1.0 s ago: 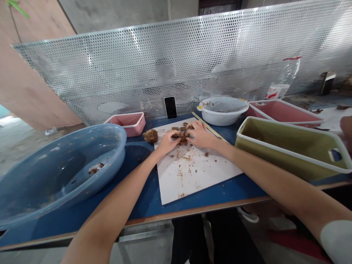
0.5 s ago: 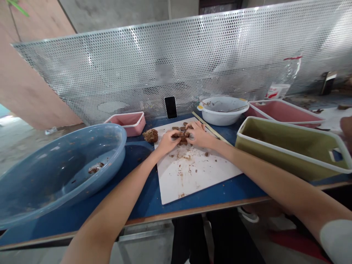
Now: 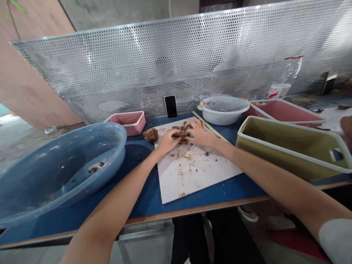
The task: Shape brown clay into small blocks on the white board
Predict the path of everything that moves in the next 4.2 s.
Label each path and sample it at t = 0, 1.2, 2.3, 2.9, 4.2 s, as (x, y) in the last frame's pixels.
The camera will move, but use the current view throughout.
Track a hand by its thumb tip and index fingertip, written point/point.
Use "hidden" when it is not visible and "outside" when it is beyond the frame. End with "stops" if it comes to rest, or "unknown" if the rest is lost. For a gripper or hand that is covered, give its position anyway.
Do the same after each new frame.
left hand: (180, 138)/(182, 135) (180, 138)/(182, 135) (180, 139)/(183, 135) (173, 140)/(182, 133) (174, 141)/(182, 135)

